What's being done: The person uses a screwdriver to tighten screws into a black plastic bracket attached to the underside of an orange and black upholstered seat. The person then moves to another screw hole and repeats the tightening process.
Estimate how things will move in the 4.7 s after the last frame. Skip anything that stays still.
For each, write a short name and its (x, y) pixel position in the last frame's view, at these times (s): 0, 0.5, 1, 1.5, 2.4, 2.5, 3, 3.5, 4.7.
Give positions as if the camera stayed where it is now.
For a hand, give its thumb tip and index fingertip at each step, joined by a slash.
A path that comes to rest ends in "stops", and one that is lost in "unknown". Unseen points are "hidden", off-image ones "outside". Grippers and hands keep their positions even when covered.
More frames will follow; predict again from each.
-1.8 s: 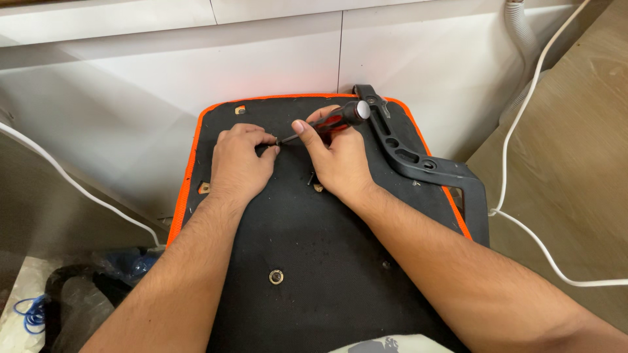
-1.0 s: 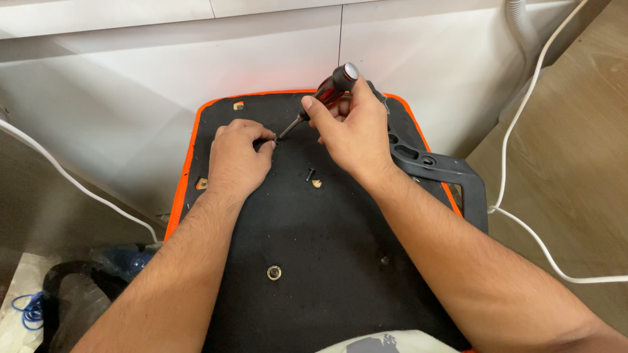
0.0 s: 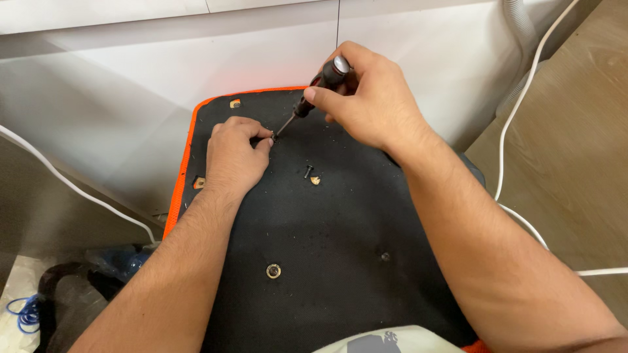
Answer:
red and black screwdriver: (314, 95) (310, 100) (313, 103) (315, 111) (316, 111) (317, 111) (322, 115) (325, 125) (330, 116)
right hand: (309, 93)/(327, 82) (292, 97)/(308, 68) (304, 103)/(331, 90) (307, 113)/(317, 97) (311, 106)/(334, 94) (302, 117)/(318, 81) (311, 121)/(340, 92) (321, 123)/(344, 83) (321, 121)/(334, 106)

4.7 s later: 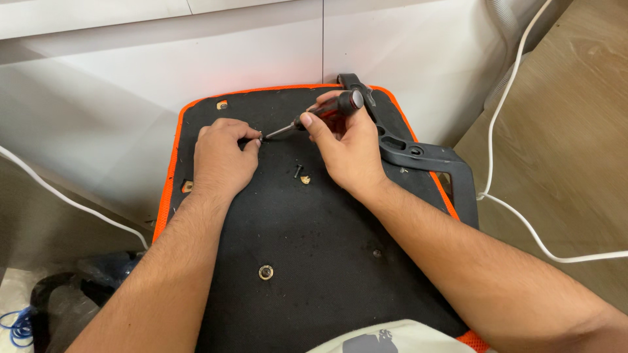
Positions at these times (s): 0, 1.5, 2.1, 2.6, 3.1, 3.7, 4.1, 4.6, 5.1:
red and black screwdriver: (316, 115) (301, 127) (307, 133) (313, 117) (311, 116) (319, 127) (327, 127) (320, 137) (319, 128)
left hand: (256, 143)/(259, 139) (256, 144)/(257, 138) (257, 143)/(258, 138) (257, 140)/(261, 134) (271, 143)/(267, 139) (269, 142)/(263, 133) (264, 144)/(261, 134) stops
right hand: (307, 120)/(319, 105) (269, 135)/(276, 123) (274, 138)/(286, 133) (276, 122)/(295, 126) (281, 128)/(291, 119) (309, 129)/(324, 102) (313, 125)/(323, 115) (312, 130)/(312, 120) (310, 122)/(328, 102)

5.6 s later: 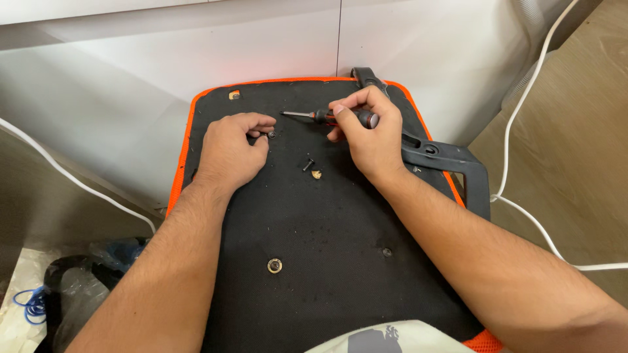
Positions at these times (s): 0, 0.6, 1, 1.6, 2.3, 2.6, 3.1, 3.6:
red and black screwdriver: (333, 117) (335, 126) (333, 126) (320, 108) stops
right hand: (338, 108)/(343, 109) (351, 110)/(352, 114) (347, 110)/(349, 115) (322, 104)/(332, 66) (330, 109)/(345, 66) (323, 101)/(344, 59) (333, 101)/(358, 51) (329, 101)/(352, 65)

